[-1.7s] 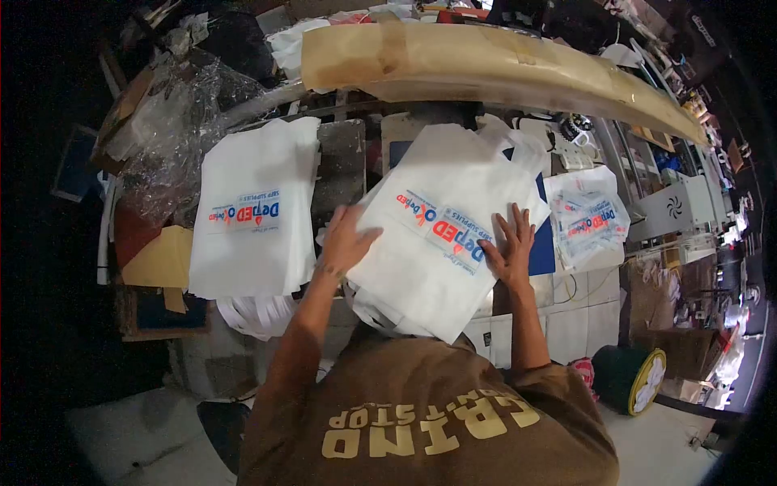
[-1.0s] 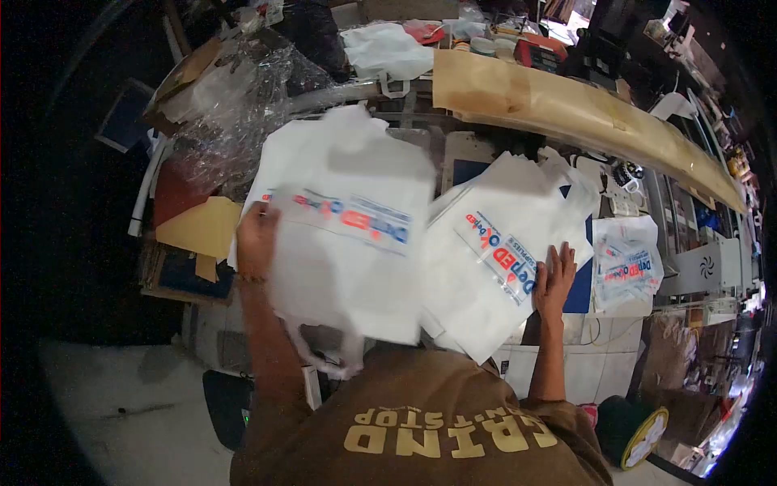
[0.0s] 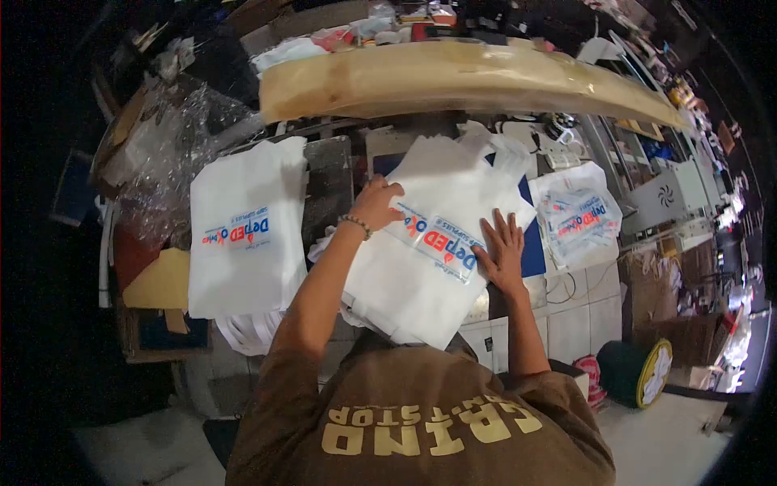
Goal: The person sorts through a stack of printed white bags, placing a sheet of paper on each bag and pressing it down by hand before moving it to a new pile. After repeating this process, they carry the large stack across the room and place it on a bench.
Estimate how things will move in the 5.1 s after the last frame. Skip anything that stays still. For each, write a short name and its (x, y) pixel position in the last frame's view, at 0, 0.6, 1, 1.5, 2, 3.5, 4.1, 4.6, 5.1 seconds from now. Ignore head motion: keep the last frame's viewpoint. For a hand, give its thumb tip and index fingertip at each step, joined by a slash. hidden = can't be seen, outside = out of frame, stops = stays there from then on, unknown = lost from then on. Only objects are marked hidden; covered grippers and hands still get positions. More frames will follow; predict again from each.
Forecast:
white printed tote bag: (431, 241) (431, 241) (431, 241) (431, 241) (408, 233) (249, 230) stops
white printed tote bag: hidden hidden hidden hidden (430, 243) (430, 243) (430, 243) (427, 243) (312, 243)
clear transfer film sheet: (435, 241) (422, 267) (362, 343) hidden hidden hidden hidden hidden hidden
clear transfer film sheet: hidden hidden hidden hidden hidden (443, 246) (342, 332) hidden hidden
left hand: (400, 211)/(400, 191) (410, 293)/(404, 295) (315, 345)/(312, 338) (334, 273)/(328, 263) (341, 223)/(328, 219) (413, 233)/(410, 233) (339, 356)/(337, 349) (376, 225)/(360, 217) (242, 246)/(233, 239)
right hand: (475, 245)/(485, 219) (496, 243)/(491, 222) (487, 242)/(489, 221) (473, 242)/(494, 212) (480, 237)/(504, 212) (496, 251)/(498, 230) (494, 255)/(501, 230) (483, 254)/(499, 226) (480, 254)/(501, 227)

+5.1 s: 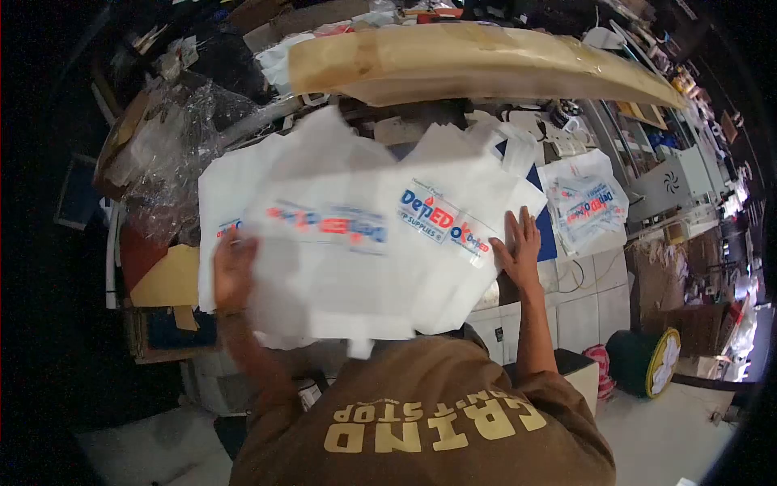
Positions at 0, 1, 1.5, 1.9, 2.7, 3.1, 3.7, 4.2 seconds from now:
white printed tote bag: (325, 231) (256, 220) (256, 220) (256, 220) (256, 220) (256, 220) (256, 220) hidden
white printed tote bag: (452, 228) (452, 228) (452, 228) (452, 228) (452, 228) (452, 228) (425, 235) (210, 240)
clear transfer film sheet: (444, 221) (444, 221) (444, 221) (444, 223) (441, 303) hidden hidden hidden
left hand: (255, 235)/(245, 228) (415, 202)/(415, 169) (415, 192)/(413, 172) (415, 187)/(409, 175) (402, 326)/(398, 324) (351, 272)/(347, 263) (376, 207)/(373, 204) (150, 141)/(149, 119)
right hand: (493, 239)/(513, 211) (487, 249)/(507, 216) (488, 249)/(507, 216) (488, 247)/(507, 216) (508, 238)/(507, 215) (488, 213)/(495, 183) (412, 192)/(390, 163) (287, 191)/(302, 187)

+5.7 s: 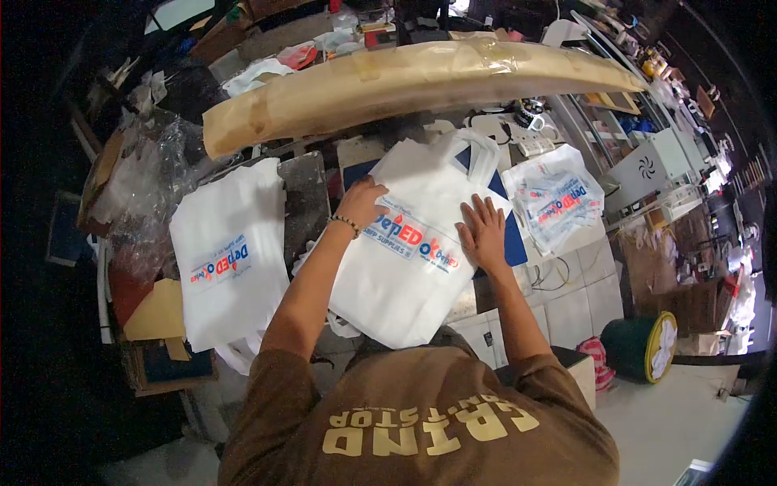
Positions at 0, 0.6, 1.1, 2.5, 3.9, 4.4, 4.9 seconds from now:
white printed tote bag: (409, 243) (409, 243) (409, 243) (274, 307) (228, 256) stops
clear transfer film sheet: (413, 238) (416, 240) (417, 294) hidden hidden hidden hidden
left hand: (384, 208)/(383, 185) (383, 205)/(381, 203) (396, 320)/(395, 318) (221, 322)/(220, 306) (389, 204)/(389, 180) (386, 204)/(389, 186) (385, 203)/(381, 181)
right hand: (459, 223)/(465, 203) (461, 224)/(466, 204) (466, 224)/(467, 203) (262, 229)/(252, 208) (466, 237)/(478, 212) (469, 241)/(479, 215) (478, 233)/(485, 214)

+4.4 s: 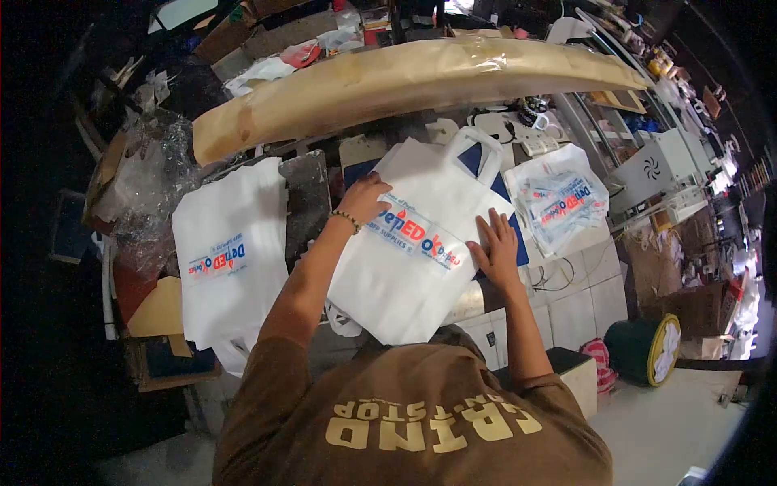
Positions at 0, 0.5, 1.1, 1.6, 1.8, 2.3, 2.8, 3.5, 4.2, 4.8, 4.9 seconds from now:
white printed tote bag: (413, 241) (413, 241) (413, 241) (413, 241) (413, 241) (398, 248) (374, 284) (194, 262) (231, 257) stops
clear transfer film sheet: (418, 234) (419, 239) (419, 238) (384, 336) (328, 359) hidden hidden hidden hidden hidden hidden
clear transfer film sheet: hidden hidden hidden hidden hidden hidden hidden (401, 238) (401, 238) (421, 238) (424, 241)
left hand: (386, 204)/(389, 186) (385, 203)/(382, 181) (402, 245)/(401, 243) (352, 368)/(350, 359) (311, 378)/(304, 361) (371, 320)/(363, 327) (348, 327)/(335, 313) (149, 263)/(136, 262) (368, 218)/(364, 202) (390, 214)/(389, 210) (401, 241)/(399, 240)
right hand: (469, 241)/(480, 215) (478, 233)/(486, 215) (480, 224)/(485, 212) (426, 210)/(415, 178) (398, 206)/(377, 178) (390, 185)/(379, 178) (430, 225)/(423, 218) (233, 275)/(223, 240) (417, 197)/(411, 183) (432, 198)/(423, 182) (434, 198)/(424, 183)

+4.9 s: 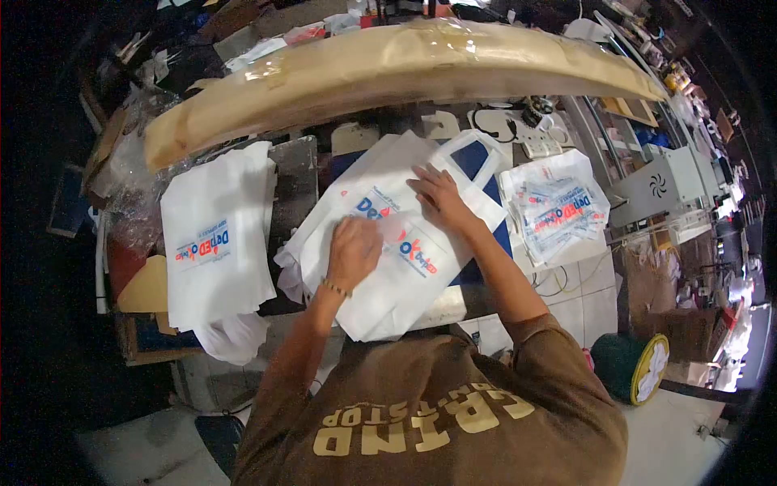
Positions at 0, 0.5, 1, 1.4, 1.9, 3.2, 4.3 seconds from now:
white printed tote bag: (391, 239) (391, 239) (378, 253) (292, 293) (197, 278) (214, 242) (214, 242)
clear transfer film sheet: (401, 243) (379, 318) hidden hidden hidden hidden hidden
left hand: (378, 240)/(377, 238) (352, 355)/(353, 350) (324, 359)/(318, 353) (356, 353)/(347, 338) (170, 296)/(163, 292) (345, 214)/(342, 214) (393, 284)/(388, 269)
right hand: (421, 196)/(411, 179) (399, 201)/(385, 182) (365, 192)/(361, 179) (344, 230)/(325, 224) (208, 253)/(200, 224) (402, 209)/(394, 191) (416, 275)/(429, 231)

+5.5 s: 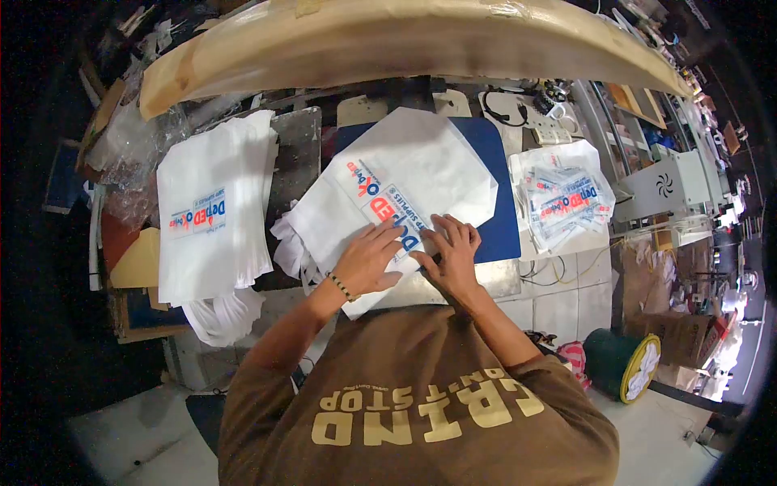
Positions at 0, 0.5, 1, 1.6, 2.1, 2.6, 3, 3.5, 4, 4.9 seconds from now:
white printed tote bag: (391, 207) (391, 207) (391, 207) (396, 212) (342, 198) (266, 198) (341, 195) (377, 199) stops
white printed tote bag: hidden hidden hidden hidden (437, 200) (417, 198) (469, 198) (477, 196) stops
clear transfer film sheet: hidden hidden hidden hidden (417, 225) (408, 199) (462, 190) (475, 186) (472, 182) (488, 197)
left hand: (399, 265)/(397, 247) (395, 250)/(392, 247) (399, 233)/(396, 230) (339, 185)/(322, 173) (271, 186)/(266, 178) (196, 207)/(191, 194) (279, 218)/(272, 208) (381, 214)/(370, 189) (493, 233)/(496, 218) (480, 185)/(479, 178)
right hand: (416, 252)/(427, 230) (415, 256)/(426, 227) (416, 255)/(443, 220) (447, 241)/(475, 212) (465, 210)/(492, 185) (502, 182)/(511, 174) (533, 181)/(534, 182) (513, 214)/(549, 196) (506, 229)/(523, 201) (508, 230)/(524, 201)

